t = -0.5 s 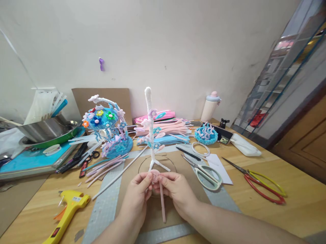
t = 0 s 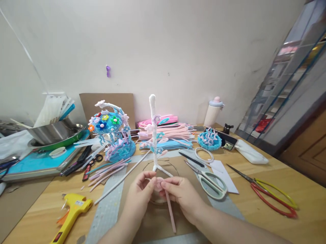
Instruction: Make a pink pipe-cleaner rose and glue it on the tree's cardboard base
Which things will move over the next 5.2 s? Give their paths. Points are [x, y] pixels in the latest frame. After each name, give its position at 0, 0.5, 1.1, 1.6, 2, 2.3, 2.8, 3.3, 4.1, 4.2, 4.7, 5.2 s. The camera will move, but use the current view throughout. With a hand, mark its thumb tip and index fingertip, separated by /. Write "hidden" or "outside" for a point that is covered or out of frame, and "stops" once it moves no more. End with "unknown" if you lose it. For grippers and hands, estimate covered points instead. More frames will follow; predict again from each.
pink pipe-cleaner coil: [159, 183] [161, 194] [160, 187] [159, 185] [158, 184] [159, 183] [159, 184] [159, 185] [161, 191] [162, 193] [161, 194] [160, 188]
left hand: [158, 176]/[157, 176] [161, 193]/[164, 199] [160, 187]/[161, 194] [160, 181]/[159, 186] [160, 180]/[158, 185] [160, 180]/[158, 188] [162, 181]/[160, 188] [158, 176]/[158, 182] [160, 192]/[165, 192] [161, 194]/[167, 194] [157, 192]/[157, 200] [158, 189]/[157, 198]
right hand: [160, 182]/[157, 185] [165, 193]/[162, 202] [166, 186]/[164, 191] [160, 187]/[162, 191] [159, 183]/[159, 187] [160, 183]/[161, 189] [160, 184]/[162, 189] [160, 185]/[162, 190] [164, 193]/[164, 199] [166, 194]/[166, 201] [166, 193]/[166, 199] [169, 185]/[167, 191]

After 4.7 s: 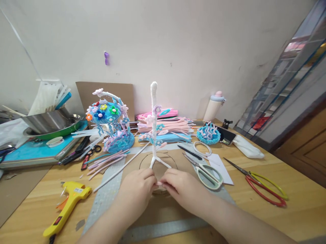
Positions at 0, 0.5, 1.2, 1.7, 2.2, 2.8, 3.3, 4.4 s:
pink pipe-cleaner coil: [159, 184] [158, 178] [157, 177] [157, 177] [159, 179] [158, 182] [158, 180] [155, 179]
left hand: [154, 182]/[154, 190] [156, 179]/[155, 187] [157, 173]/[156, 180] [157, 174]/[154, 178] [160, 174]/[156, 183] [163, 185]/[163, 185] [159, 178]/[160, 183] [157, 171]/[157, 177]
right hand: [164, 183]/[163, 189] [167, 175]/[165, 181] [160, 174]/[162, 179] [158, 177]/[161, 181] [159, 177]/[166, 181] [163, 184]/[162, 191] [163, 179]/[160, 185] [155, 179]/[158, 182]

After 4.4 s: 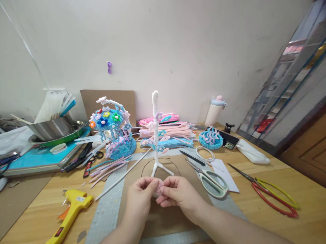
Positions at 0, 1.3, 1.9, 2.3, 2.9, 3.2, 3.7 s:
pink pipe-cleaner coil: [158, 187] [162, 179] [160, 190] [161, 182] [166, 176] [166, 176] [164, 179]
left hand: [160, 179]/[160, 184] [166, 179]/[162, 185] [164, 182]/[157, 190] [163, 180]/[160, 192] [169, 184]/[166, 193] [165, 184]/[164, 190] [159, 183]/[160, 188]
right hand: [158, 187]/[161, 190] [162, 181]/[161, 185] [155, 195]/[160, 199] [162, 184]/[164, 190] [167, 177]/[166, 181] [166, 178]/[165, 182] [163, 182]/[163, 190]

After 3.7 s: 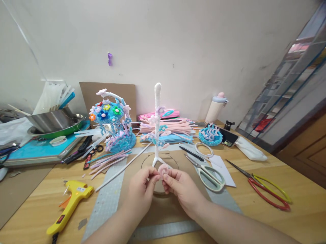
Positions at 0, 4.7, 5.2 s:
pink pipe-cleaner coil: [164, 172] [177, 179] [174, 170]
right hand: [162, 174]/[163, 182] [180, 186]/[178, 192] [173, 173]/[175, 181]

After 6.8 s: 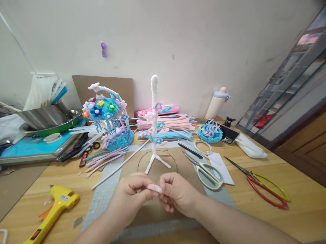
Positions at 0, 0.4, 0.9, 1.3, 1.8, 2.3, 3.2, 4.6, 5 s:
pink pipe-cleaner coil: [154, 188] [149, 174] [150, 174] [153, 177] [153, 179] [153, 181] [156, 183] [155, 184] [154, 186]
left hand: [162, 189]/[160, 195] [155, 172]/[155, 176] [156, 172]/[156, 177] [159, 175]/[160, 180] [161, 179]/[160, 184] [161, 182]/[159, 190] [154, 185]/[159, 186] [159, 180]/[153, 187] [160, 182]/[153, 189]
right hand: [159, 184]/[162, 194] [162, 168]/[158, 175] [157, 174]/[157, 176] [159, 175]/[160, 176] [157, 176]/[158, 177] [157, 179]/[158, 179] [158, 182]/[159, 183] [157, 178]/[156, 178] [158, 180]/[157, 178]

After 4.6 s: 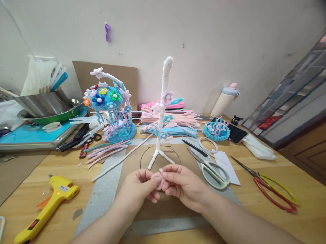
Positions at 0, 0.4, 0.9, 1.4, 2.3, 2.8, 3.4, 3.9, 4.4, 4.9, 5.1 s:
pink pipe-cleaner coil: [159, 180] [159, 183] [160, 183] [160, 182] [160, 187] [159, 184] [160, 182] [158, 178] [158, 176] stops
left hand: [165, 176]/[157, 184] [166, 179]/[158, 186] [167, 179]/[158, 186] [168, 178]/[160, 187] [165, 182]/[160, 190] [166, 181]/[157, 187] [170, 176]/[160, 186] [164, 174]/[158, 182] [163, 173]/[159, 181] [162, 171]/[159, 177] [164, 173]/[160, 180]
right hand: [163, 174]/[161, 174] [164, 176]/[162, 174] [163, 174]/[163, 177] [161, 174]/[165, 177] [164, 180]/[161, 179] [163, 177]/[164, 177] [164, 176]/[166, 184] [161, 173]/[159, 173] [163, 170]/[160, 175] stops

